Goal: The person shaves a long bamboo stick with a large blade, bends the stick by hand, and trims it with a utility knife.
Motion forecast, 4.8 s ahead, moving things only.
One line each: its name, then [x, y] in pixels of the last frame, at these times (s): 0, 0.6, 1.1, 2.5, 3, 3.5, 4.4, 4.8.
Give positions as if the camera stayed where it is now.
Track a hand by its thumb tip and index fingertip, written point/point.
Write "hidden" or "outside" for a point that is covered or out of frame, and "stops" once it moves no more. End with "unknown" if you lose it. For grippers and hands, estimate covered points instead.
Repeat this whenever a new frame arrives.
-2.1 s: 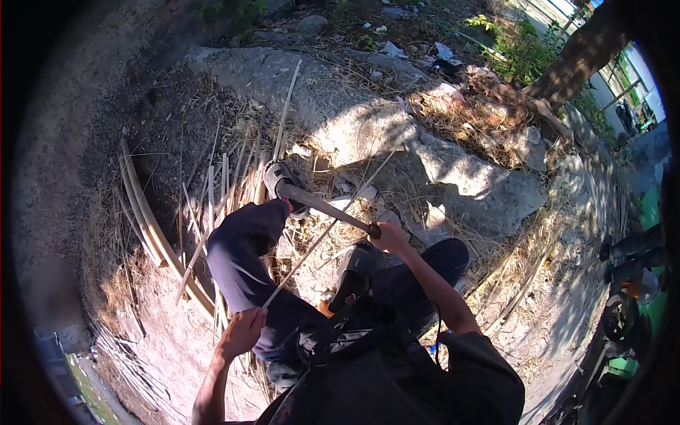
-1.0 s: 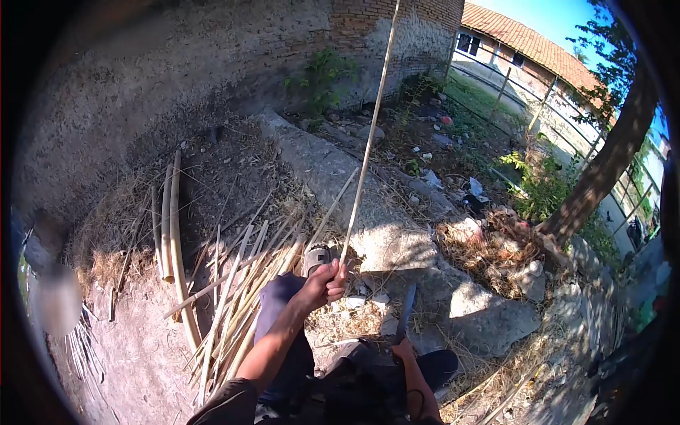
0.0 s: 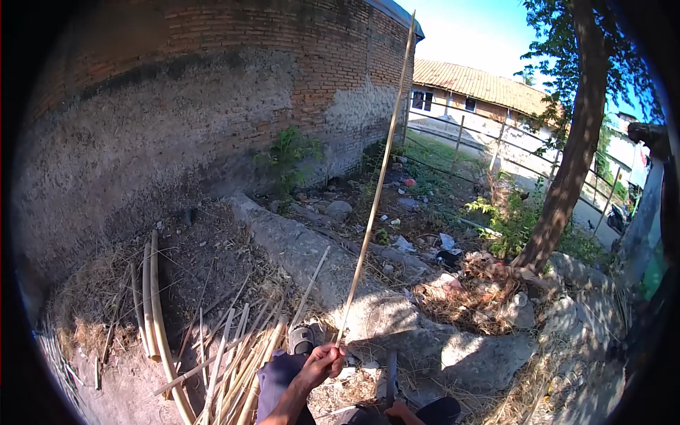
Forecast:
long thin bamboo stick: [380, 181] [373, 209] [381, 268] [346, 330] [304, 294] [336, 271] [358, 252] [378, 215]
machete with dark handle: [391, 382] [394, 381] [433, 294] [407, 308] [430, 360] [427, 371] [421, 390] [421, 390]
left hand: [333, 351]/[343, 355] [331, 344]/[332, 351] [336, 349]/[333, 350] [299, 391]/[294, 393] [271, 387]/[273, 394] [290, 363]/[293, 374] [335, 302]/[334, 315] [309, 266]/[306, 276]
right hand: [382, 411]/[393, 408] [392, 396]/[392, 401] [429, 340]/[437, 342] [408, 340]/[414, 342] [443, 380]/[448, 379] [447, 415]/[450, 410] outside outside

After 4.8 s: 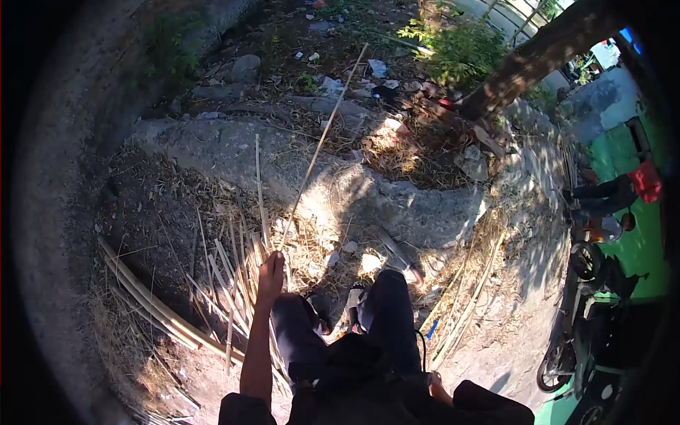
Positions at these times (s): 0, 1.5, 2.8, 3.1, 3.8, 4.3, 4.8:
long thin bamboo stick: [322, 143] [216, 305] [193, 287] [221, 284] [254, 221] [265, 288] [313, 202]
left hand: [280, 255]/[282, 261] [204, 375]/[212, 387] [196, 355]/[201, 371] [196, 348]/[200, 360] [210, 334]/[213, 345] [297, 382]/[267, 383] [307, 365]/[286, 373]
right hand: [421, 363]/[423, 368] [532, 388]/[524, 377] [445, 410]/[441, 404] [447, 422]/[444, 418] [425, 416]/[421, 410] [445, 347]/[448, 350] [461, 312]/[458, 312]

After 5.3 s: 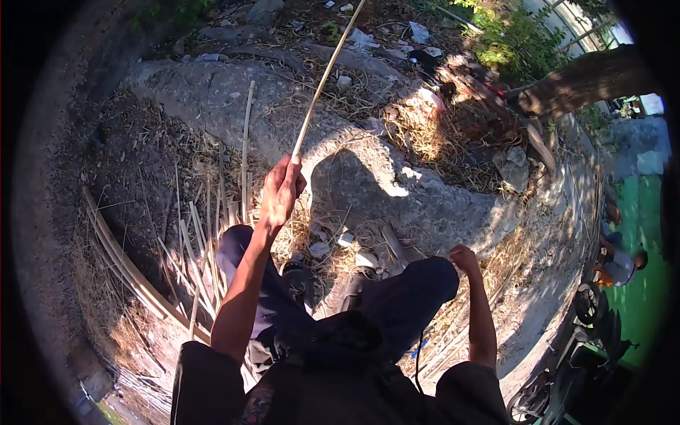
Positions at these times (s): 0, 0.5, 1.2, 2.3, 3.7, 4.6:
long thin bamboo stick: [320, 90] [353, 153] [339, 196] [338, 204] [347, 205] [339, 177]
machete with dark handle: [396, 249] [399, 251] [383, 268] [383, 268] [383, 268] [417, 255]
left hand: [294, 158]/[296, 180] [334, 189]/[338, 201] [338, 226]/[331, 230] [336, 229]/[331, 233] [329, 230]/[332, 244] [323, 238]/[330, 245]
right hand: [450, 255]/[451, 250] [410, 283]/[419, 282] [421, 266]/[422, 257] [318, 319]/[318, 315] [354, 302]/[353, 287] [423, 286]/[427, 286]

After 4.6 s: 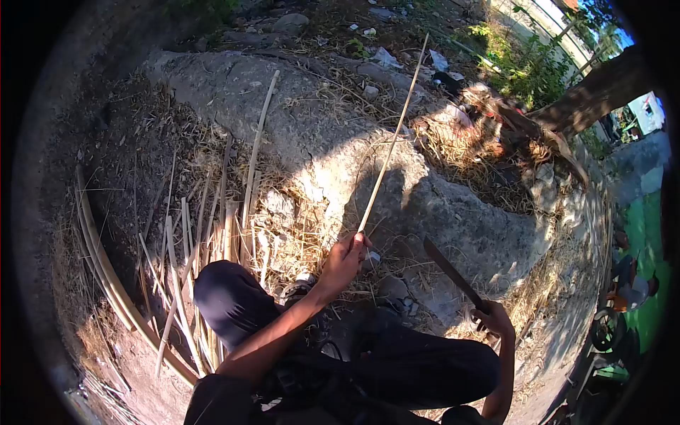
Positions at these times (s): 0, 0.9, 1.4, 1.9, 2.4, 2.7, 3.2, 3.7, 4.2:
long thin bamboo stick: [391, 149] [375, 174] [390, 178] [394, 183] [400, 196] [400, 194] [399, 192] [393, 199] [400, 196]
machete with dark handle: [457, 278] [340, 219] [344, 216] [336, 219] [382, 184] [347, 213] [340, 226] stops
left hand: [361, 236]/[369, 248] [357, 249]/[360, 264] [364, 251]/[362, 267] [367, 256]/[364, 271] [374, 261]/[371, 277] [374, 258]/[379, 276] [369, 262]/[372, 278] [365, 263]/[363, 276] [368, 267]/[363, 278]
right hand: [473, 312]/[476, 312] [386, 255]/[389, 241] [390, 250]/[390, 242] [390, 247]/[390, 239] [408, 232]/[411, 227] [391, 250]/[395, 245] [384, 259]/[387, 251] [382, 262]/[383, 255] [389, 257]/[392, 252]

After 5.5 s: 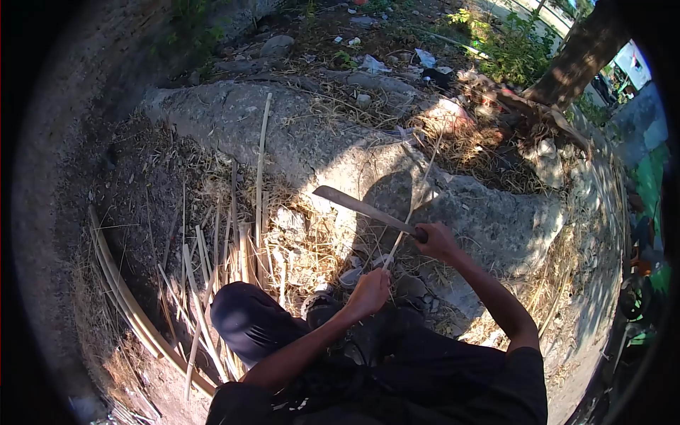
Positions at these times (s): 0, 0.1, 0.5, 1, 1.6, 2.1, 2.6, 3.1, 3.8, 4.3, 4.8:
long thin bamboo stick: [414, 207] [420, 211] [427, 197] [450, 198] [429, 220] [429, 227] [423, 236] [418, 238] [350, 262] [341, 239] [340, 256]
machete with dark handle: [370, 211] [389, 195] [384, 197] [446, 148] [371, 225] [362, 240] [371, 228] [373, 225] [316, 204] [286, 194] [230, 194]
left hand: [387, 272]/[383, 283] [389, 277]/[384, 287] [389, 276]/[385, 283] [393, 276]/[388, 284] [361, 292]/[352, 291] [359, 307]/[351, 305] [357, 314]/[349, 314] [349, 322]/[342, 321] [252, 389]/[244, 386] [228, 378]/[218, 382] [223, 393]/[217, 364]
right hand: [419, 237]/[420, 230] [430, 227]/[432, 221] [432, 226]/[431, 217] [464, 195]/[468, 197] [416, 269]/[418, 262] [412, 278]/[412, 267] [416, 271]/[418, 264] [419, 261]/[419, 253] [371, 260]/[381, 251] [355, 248]/[355, 209] [323, 243]/[324, 226]

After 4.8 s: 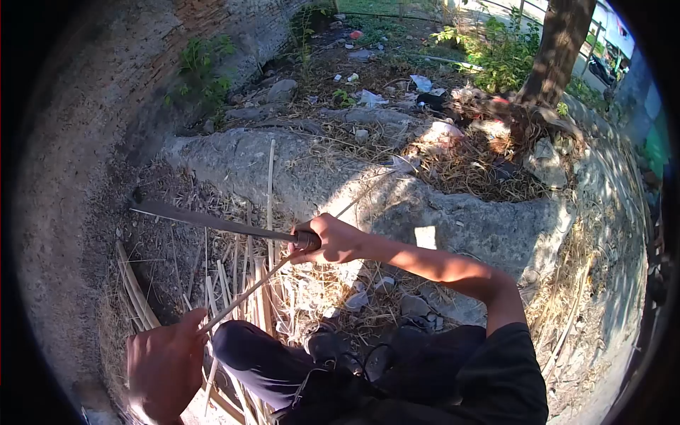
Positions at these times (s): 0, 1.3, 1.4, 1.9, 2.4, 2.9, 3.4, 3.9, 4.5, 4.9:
long thin bamboo stick: [285, 261] [267, 263] [267, 264] [276, 266] [284, 258] [201, 213] [202, 153] [190, 188] [207, 210] [211, 218]
machete with dark handle: [225, 225] [247, 213] [252, 223] [276, 227] [303, 212] [254, 192] [292, 159] [247, 172] [276, 187] [289, 193]
left hand: [198, 345]/[198, 325] [194, 302]/[252, 314] [197, 303]/[252, 316] [211, 318]/[262, 322] [228, 310]/[269, 315] [106, 200]/[151, 231] [105, 127]/[162, 126] [98, 192]/[150, 192] [102, 240]/[149, 236] [102, 243]/[145, 241]
right hand: [295, 260]/[299, 248] [306, 257]/[305, 234] [319, 270]/[317, 254] [334, 272]/[334, 265] [346, 256]/[351, 255] [318, 254]/[320, 250] [324, 236]/[328, 234] [304, 241]/[311, 241] [314, 241]/[319, 240] [321, 242]/[326, 242]

